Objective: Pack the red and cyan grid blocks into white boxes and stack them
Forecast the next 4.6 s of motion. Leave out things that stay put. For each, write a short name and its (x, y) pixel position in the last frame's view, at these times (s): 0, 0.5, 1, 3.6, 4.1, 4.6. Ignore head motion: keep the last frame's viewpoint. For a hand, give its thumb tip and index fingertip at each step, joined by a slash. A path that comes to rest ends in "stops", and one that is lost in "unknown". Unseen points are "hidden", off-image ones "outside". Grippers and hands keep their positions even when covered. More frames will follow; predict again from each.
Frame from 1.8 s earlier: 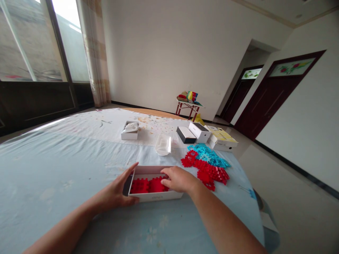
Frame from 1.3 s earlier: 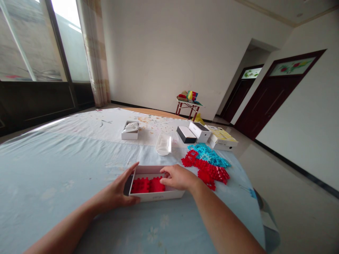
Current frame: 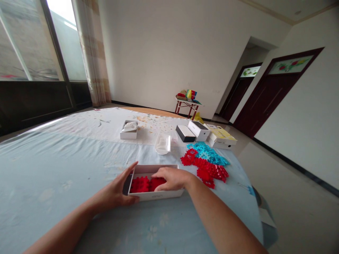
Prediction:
thick stack of red grid blocks: (219, 173) (219, 173) (219, 173) (224, 169) stops
left hand: (135, 197)/(136, 163) (139, 179)/(138, 162) (141, 182)/(139, 165) unknown
right hand: (155, 194)/(150, 179) (150, 189)/(145, 178) (153, 187)/(148, 177) (219, 167)/(220, 161) (222, 169)/(227, 161) (225, 170)/(232, 163)

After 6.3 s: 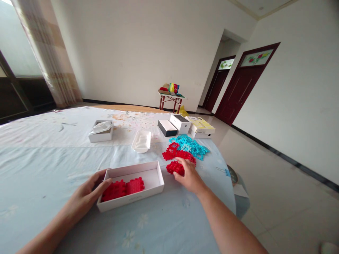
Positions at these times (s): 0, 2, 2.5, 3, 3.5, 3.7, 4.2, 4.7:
thick stack of red grid blocks: (176, 168) (179, 184) (174, 184) (181, 174) (147, 174) (145, 177) (143, 177) (149, 174)
right hand: (176, 172)/(176, 158) (181, 204)/(174, 175) (171, 198)/(170, 175) (178, 177)/(173, 170) (148, 164)/(139, 167) (144, 168)/(135, 171) (140, 183)/(131, 175) (146, 179)/(151, 159)

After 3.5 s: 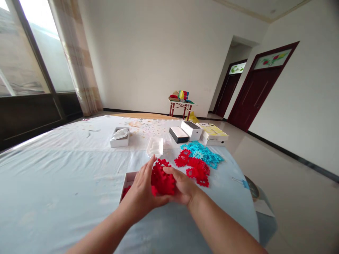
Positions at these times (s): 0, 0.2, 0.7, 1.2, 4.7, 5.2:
thick stack of red grid blocks: (163, 179) (161, 182) (159, 180) (165, 178) (192, 182) (191, 183)
right hand: (164, 169)/(156, 172) (160, 172)/(151, 175) (159, 185)/(149, 178) (163, 183)/(166, 164) (192, 188)/(188, 167) (193, 195)/(185, 174)

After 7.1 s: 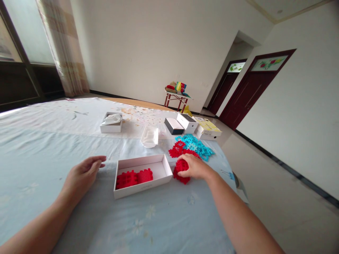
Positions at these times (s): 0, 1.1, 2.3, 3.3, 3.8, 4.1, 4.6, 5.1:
thick stack of red grid blocks: (182, 169) (169, 160) (159, 171) (160, 173) (162, 174) stops
red open-centre grid blocks: hidden (180, 176) (180, 176) (180, 176) (180, 172) (185, 163) (183, 160) (190, 156)
left hand: (103, 161)/(106, 159) (104, 161)/(107, 159) (105, 159)/(109, 158) (124, 170)/(126, 161) (122, 168)/(123, 161) stops
right hand: (181, 176)/(177, 162) (170, 172)/(163, 153) (163, 173)/(154, 167) (162, 174)/(153, 168) (179, 178)/(176, 165) (182, 170)/(180, 155) (183, 165)/(178, 155) (192, 164)/(185, 149)

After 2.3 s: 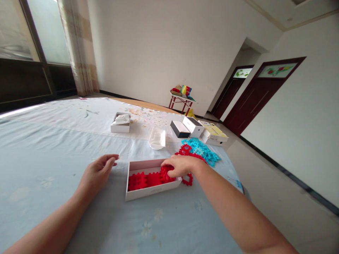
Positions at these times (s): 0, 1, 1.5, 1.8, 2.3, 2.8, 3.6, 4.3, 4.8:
red open-centre grid blocks: (188, 179) (188, 179) (187, 175) (193, 166) (190, 163) (198, 160) (175, 162) (156, 174) (156, 177)
left hand: (117, 158)/(119, 157) (135, 170)/(135, 161) (133, 168)/(133, 161) (134, 168)/(132, 161) (132, 168)/(132, 161) (134, 167)/(133, 160) (133, 168)/(134, 162) stops
right hand: (171, 175)/(162, 169) (171, 177)/(161, 170) (186, 182)/(183, 168) (190, 174)/(188, 158) (190, 169)/(184, 158) (199, 168)/(193, 153) (175, 176)/(168, 155) (159, 190)/(146, 169) (160, 181)/(149, 168)

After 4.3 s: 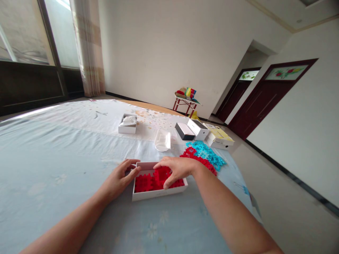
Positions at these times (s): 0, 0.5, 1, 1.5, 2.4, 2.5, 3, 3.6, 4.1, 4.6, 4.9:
small stack of red grid blocks: (208, 167) (208, 167) (210, 167) (211, 167) (211, 163) (209, 163) (206, 163) (207, 163) (166, 174) (148, 178) (149, 174)
right hand: (166, 192)/(153, 170) (166, 182)/(156, 169) (193, 154)/(189, 147) (209, 171)/(210, 164) (206, 163)/(210, 157) (204, 163)/(208, 158) (201, 165)/(205, 158) (202, 165)/(205, 157) (166, 187)/(158, 165) (154, 189)/(138, 175) (152, 189)/(142, 168)

